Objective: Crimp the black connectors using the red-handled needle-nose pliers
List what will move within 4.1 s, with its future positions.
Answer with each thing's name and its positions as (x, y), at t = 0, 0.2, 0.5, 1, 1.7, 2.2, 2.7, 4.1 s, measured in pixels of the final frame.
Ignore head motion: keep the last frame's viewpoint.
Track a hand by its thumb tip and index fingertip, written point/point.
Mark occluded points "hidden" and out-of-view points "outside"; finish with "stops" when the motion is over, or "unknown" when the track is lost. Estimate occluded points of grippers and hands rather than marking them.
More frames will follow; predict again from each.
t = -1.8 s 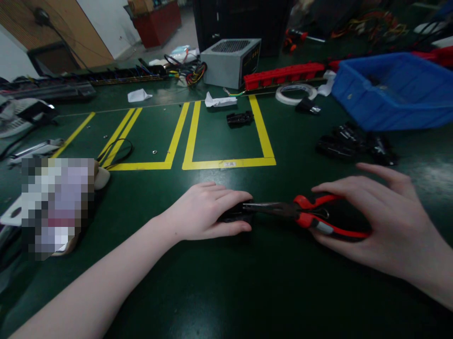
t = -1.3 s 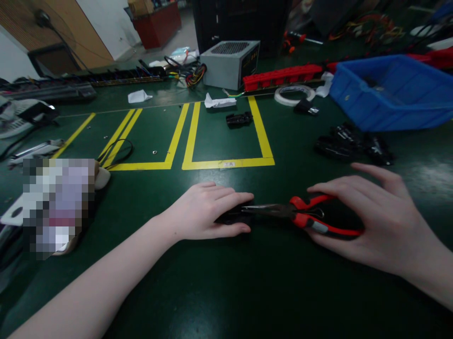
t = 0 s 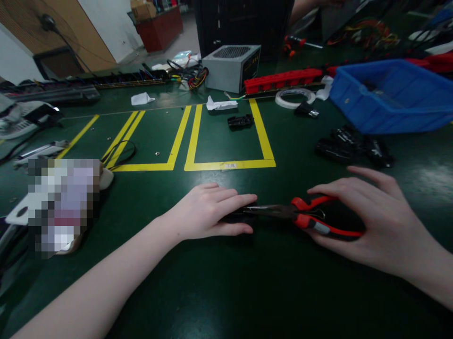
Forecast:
left hand: (252, 229)/(255, 198) (252, 229)/(254, 200) (251, 227)/(256, 196) (250, 225)/(257, 195) (251, 228)/(257, 197) (252, 231)/(256, 201) (252, 231)/(242, 209) (251, 229)/(244, 210)

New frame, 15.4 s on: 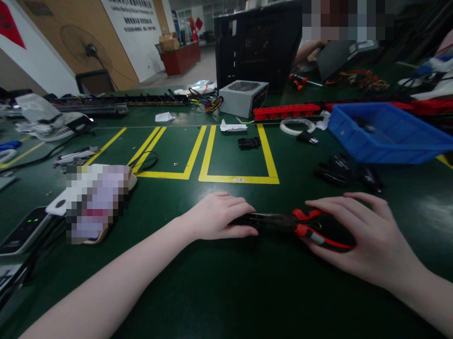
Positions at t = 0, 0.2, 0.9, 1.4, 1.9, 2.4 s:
right hand: (311, 233)/(305, 206) (312, 231)/(304, 202) (310, 239)/(303, 216) (309, 230)/(304, 203) (309, 237)/(305, 211) (310, 232)/(307, 203)

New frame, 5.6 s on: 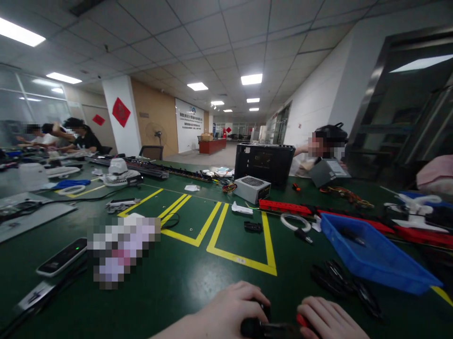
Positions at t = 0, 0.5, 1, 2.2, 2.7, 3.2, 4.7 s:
black connector: (253, 326) (254, 322) (251, 317) (252, 326) (248, 333) outside (250, 336)
left hand: outside/(270, 330) outside/(269, 325) outside/(266, 324) outside/(268, 325) outside/(251, 336) outside/(256, 338) outside/(263, 334)

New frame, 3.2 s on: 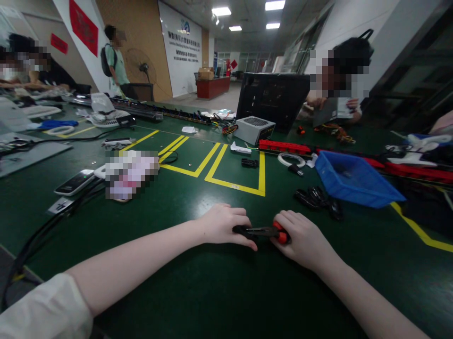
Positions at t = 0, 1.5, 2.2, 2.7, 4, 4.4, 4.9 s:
left hand: (256, 252)/(246, 231) (257, 250)/(252, 228) (259, 253)/(255, 232) (259, 251)/(251, 235) (258, 248)/(254, 232) (255, 245)/(256, 229) (253, 234)/(256, 225)
right hand: (274, 233)/(275, 230) (275, 232)/(275, 229) (276, 233)/(277, 231) (277, 232)/(277, 230) (276, 231)/(276, 228) (276, 227)/(274, 218) (268, 229)/(275, 219)

